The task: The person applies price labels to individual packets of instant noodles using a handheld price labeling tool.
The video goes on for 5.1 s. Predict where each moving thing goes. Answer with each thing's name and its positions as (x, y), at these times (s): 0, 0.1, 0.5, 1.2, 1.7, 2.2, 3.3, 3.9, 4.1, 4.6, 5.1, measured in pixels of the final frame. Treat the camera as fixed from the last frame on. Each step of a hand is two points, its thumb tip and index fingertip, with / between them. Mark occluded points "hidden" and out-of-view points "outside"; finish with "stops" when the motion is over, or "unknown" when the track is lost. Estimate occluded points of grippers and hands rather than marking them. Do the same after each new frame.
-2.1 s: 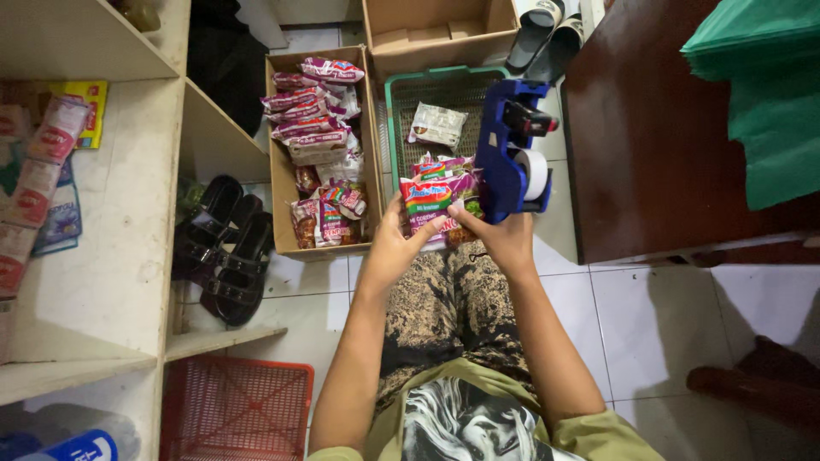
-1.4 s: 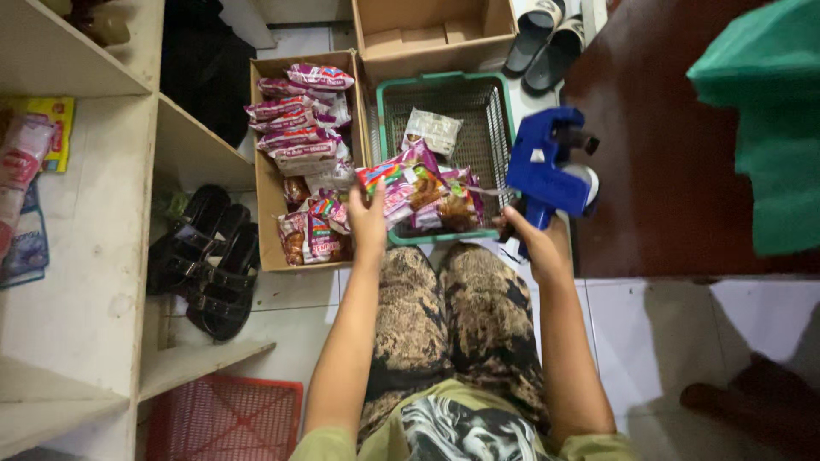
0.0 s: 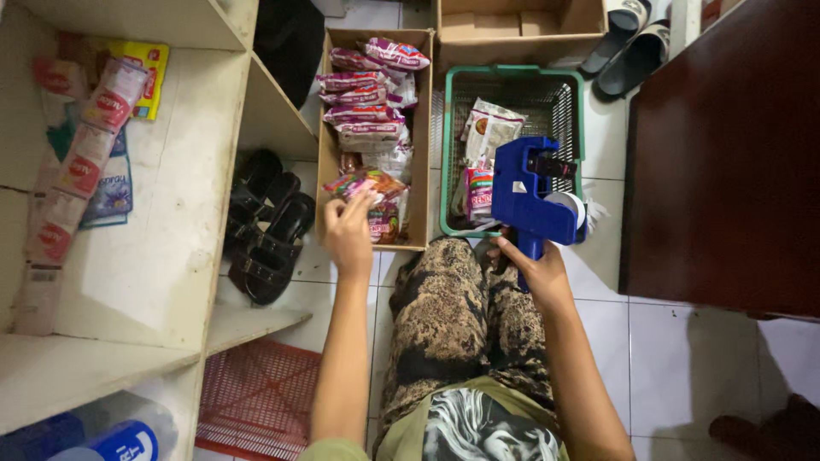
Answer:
blue price labeling gun: (530, 195) (536, 197) (583, 215) (672, 272) (674, 264) (684, 263) (702, 290) (719, 309) (707, 303) (707, 294) (642, 224)
purple Indomie noodle packet: (365, 188) (369, 191) (490, 258) (541, 298) (542, 295) (556, 304) (559, 326) (550, 325) (546, 320) (547, 306) (500, 264)
left hand: (365, 212)/(373, 196) (361, 220)/(370, 202) (458, 286)/(476, 275) (512, 299)/(517, 282) (513, 300)/(519, 281) (529, 308)/(533, 295) (522, 311)/(533, 300) (502, 309)/(519, 299) (498, 307)/(514, 293) (502, 307)/(509, 301) (455, 269)/(464, 260)
right hand: (502, 241)/(506, 233) (504, 242)/(502, 236) (542, 260)/(541, 253) (594, 319)/(613, 294) (605, 304)/(608, 289) (619, 305)/(626, 286) (627, 324)/(644, 306) (625, 338)/(643, 317) (611, 338)/(632, 315) (612, 326)/(630, 308) (556, 277)/(575, 256)

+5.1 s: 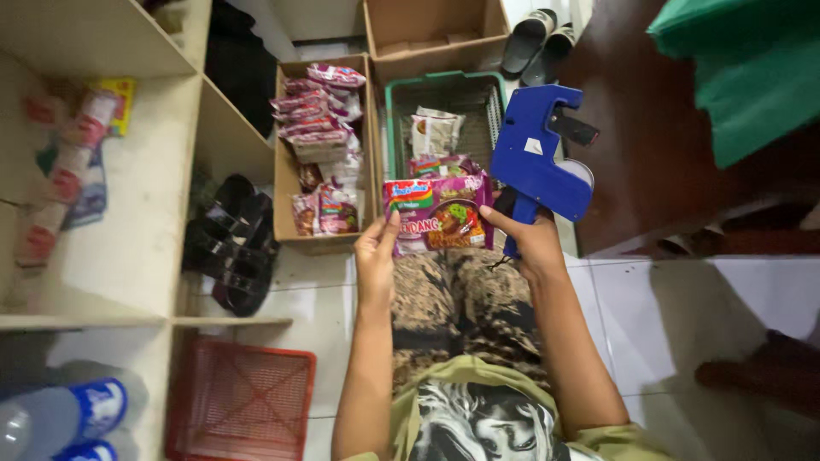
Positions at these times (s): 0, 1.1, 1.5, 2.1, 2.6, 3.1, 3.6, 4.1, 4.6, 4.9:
blue price labeling gun: (541, 154) (472, 187) (489, 184) (490, 191) (495, 190) (465, 200) (445, 197) (469, 207) (511, 143) (501, 146)
purple Indomie noodle packet: (438, 213) (378, 170) (390, 172) (396, 167) (397, 165) (399, 165) (388, 162) (361, 141) (424, 171) (439, 181)
left hand: (396, 217)/(405, 212) (342, 182)/(348, 180) (352, 183)/(358, 182) (360, 178)/(368, 179) (360, 176)/(368, 178) (371, 176)/(377, 177) (358, 179)/(366, 179) (318, 159)/(324, 161) (386, 172)/(390, 176) (412, 176)/(414, 179)
right hand: (485, 213)/(500, 197) (450, 226)/(453, 230) (458, 229)/(457, 229) (462, 233)/(464, 234) (463, 238)/(466, 232) (453, 242)/(463, 230) (439, 234)/(441, 217) (450, 244)/(461, 224) (472, 187)/(489, 181) (471, 180)/(486, 169)

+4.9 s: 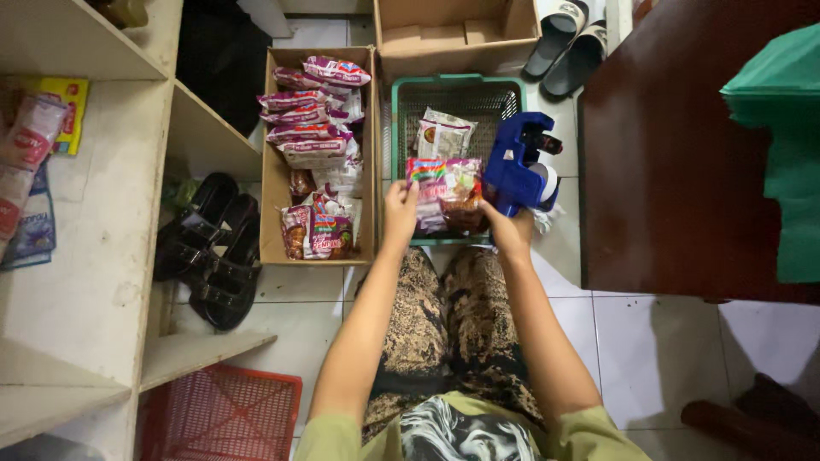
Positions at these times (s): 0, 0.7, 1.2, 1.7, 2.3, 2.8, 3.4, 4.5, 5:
blue price labeling gun: (519, 164) (463, 164) (421, 174) (489, 187) (520, 208) (528, 212) (550, 212) (559, 213) (562, 210)
purple Indomie noodle packet: (331, 228) (331, 228) (326, 207) (390, 258) (423, 277) (427, 277) (428, 278) (429, 263) (436, 256)
left hand: (415, 183)/(416, 185) (318, 218)/(315, 202) (335, 222)/(310, 202) (369, 256)/(352, 232) (401, 268)/(390, 241) (406, 266)/(392, 239) (366, 246)/(372, 239) (371, 258)/(367, 259) (385, 272)/(391, 253)
right hand: (482, 200)/(499, 187) (434, 211)/(447, 195) (399, 222)/(414, 209) (450, 243)/(467, 215) (476, 262)/(491, 238) (479, 265)/(494, 240) (493, 258)/(509, 238) stops

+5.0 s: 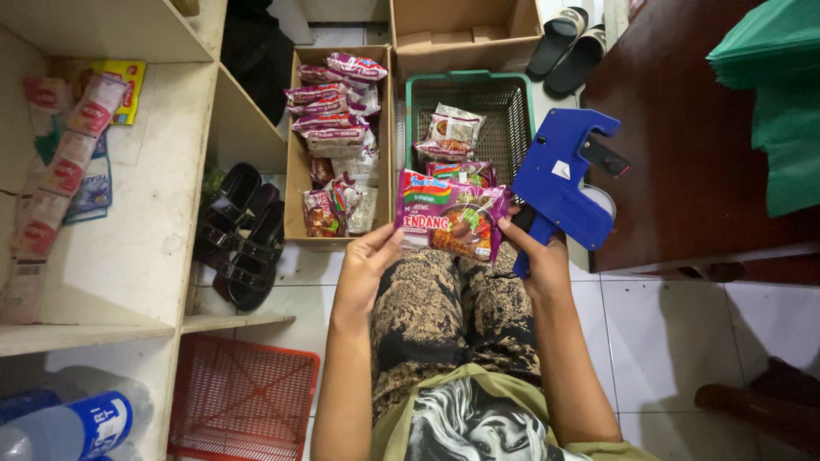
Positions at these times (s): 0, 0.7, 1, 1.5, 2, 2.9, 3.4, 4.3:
blue price labeling gun: (565, 177) (548, 184) (534, 195) (511, 210) (510, 210) (506, 212) (489, 225) (462, 228)
purple Indomie noodle packet: (451, 216) (419, 228) (393, 207) (389, 203) (389, 196) (395, 189) (405, 184) (388, 188)
left hand: (403, 238)/(407, 222) (384, 224)/(400, 231) (357, 207)/(371, 227) (353, 208)/(372, 204) (355, 200)/(371, 202) (358, 192)/(375, 185) (369, 188)/(387, 180) (364, 195)/(380, 201)
right hand: (504, 225)/(516, 208) (503, 226)/(512, 210) (496, 231)/(497, 232) (478, 245)/(483, 252) (472, 255)/(471, 251) (476, 263)/(468, 258) (466, 263)/(474, 254) (458, 266)/(462, 246)

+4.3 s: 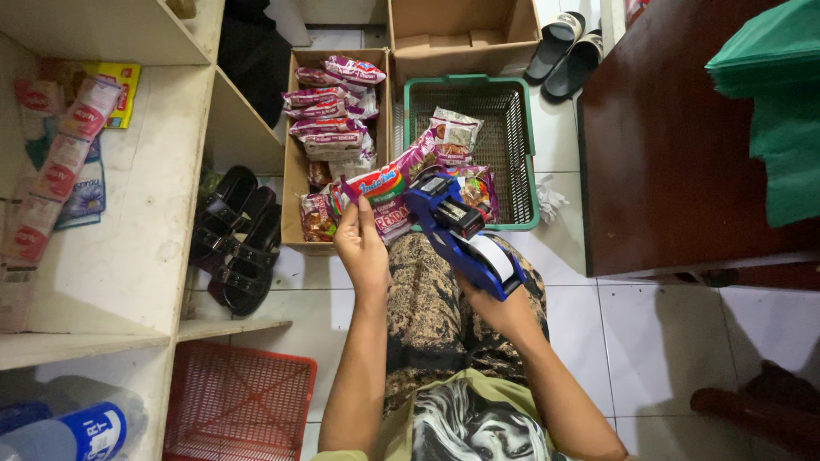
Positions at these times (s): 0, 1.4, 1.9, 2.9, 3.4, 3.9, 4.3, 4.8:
blue price labeling gun: (461, 234) (534, 152) (533, 155) (423, 117) (478, 151) (492, 185) (502, 200) (510, 204)
purple Indomie noodle packet: (387, 195) (454, 180) (441, 157) stops
purple Indomie noodle packet: hidden hidden hidden (341, 165) (407, 207) (375, 210) (377, 216) (395, 227)
left hand: (363, 202)/(379, 207) (435, 188)/(430, 176) (425, 189)/(397, 166) (329, 191)/(326, 170) (356, 239)/(336, 208) (376, 233)/(320, 210) (358, 229)/(343, 208) (371, 227)/(364, 217)
right hand: (457, 273)/(461, 253) (491, 193)/(505, 183) (502, 187)/(524, 176) (402, 157)/(407, 151) (441, 198)/(445, 186) (458, 227)/(461, 224) (468, 235)/(469, 235) (476, 243)/(479, 237)

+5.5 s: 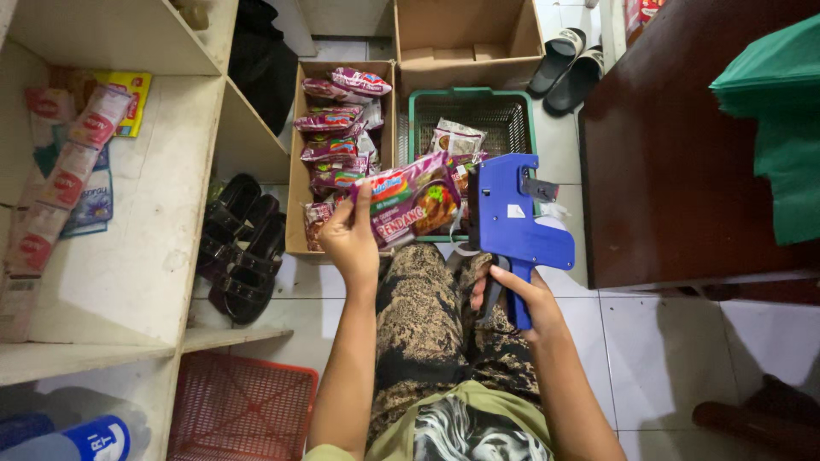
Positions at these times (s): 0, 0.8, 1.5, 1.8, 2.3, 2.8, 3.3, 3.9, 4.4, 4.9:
blue price labeling gun: (516, 220) (515, 233) (494, 230) (493, 233) (487, 241) (543, 147) (543, 149) (534, 159) (545, 161) (539, 137)
purple Indomie noodle packet: (407, 200) (433, 183) (432, 181) (433, 180) (423, 145) (446, 200) (446, 219) (442, 209) (460, 201) (459, 150)
left hand: (365, 189)/(367, 185) (393, 166)/(399, 173) (392, 172)/(397, 185) (384, 169)/(392, 182) (349, 139)/(361, 150) (392, 177)/(397, 190) (446, 232)/(430, 200) (436, 210)/(423, 194) (460, 200)/(422, 177) (440, 151)/(436, 155)
right hand: (497, 270)/(486, 268) (486, 276)/(485, 273) (476, 271)/(483, 257) (477, 273)/(485, 260) (471, 283)/(487, 257) (494, 202)/(512, 180) (483, 197)/(506, 174) (476, 215)/(494, 186) (491, 208)/(509, 184) (500, 166)/(507, 167)

